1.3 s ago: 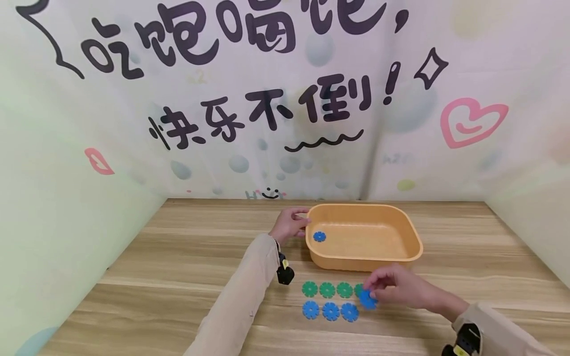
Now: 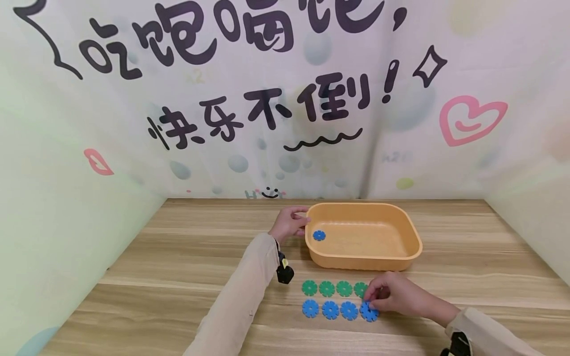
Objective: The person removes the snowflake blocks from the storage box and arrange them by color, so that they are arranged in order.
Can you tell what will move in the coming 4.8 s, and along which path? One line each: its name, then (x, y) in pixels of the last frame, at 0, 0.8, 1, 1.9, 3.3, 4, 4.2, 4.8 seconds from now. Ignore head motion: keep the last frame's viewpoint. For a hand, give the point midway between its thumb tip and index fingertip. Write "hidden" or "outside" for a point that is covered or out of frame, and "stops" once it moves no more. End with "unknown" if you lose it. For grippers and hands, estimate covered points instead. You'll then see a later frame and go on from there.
blue snowflake block: (319, 235) (319, 235) (319, 235) (319, 235) (317, 244) (328, 242) (334, 243) (358, 270)
right hand: (365, 304) (358, 243) (345, 228) (316, 223) (318, 243) (327, 239) (333, 239) (356, 265)

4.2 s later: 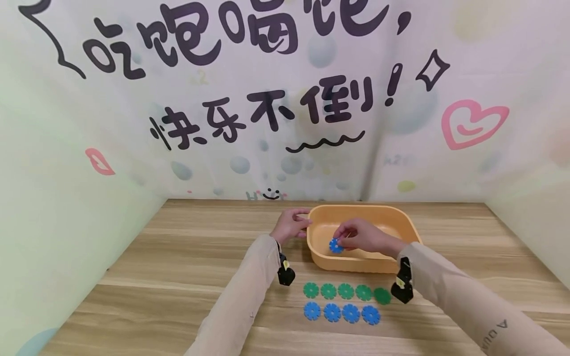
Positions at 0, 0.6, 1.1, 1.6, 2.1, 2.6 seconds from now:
blue snowflake block: (336, 245) (361, 272) (381, 301) (391, 312) (392, 315) (392, 317)
right hand: (335, 241) (359, 268) (379, 295) (389, 304) (390, 308) (393, 302)

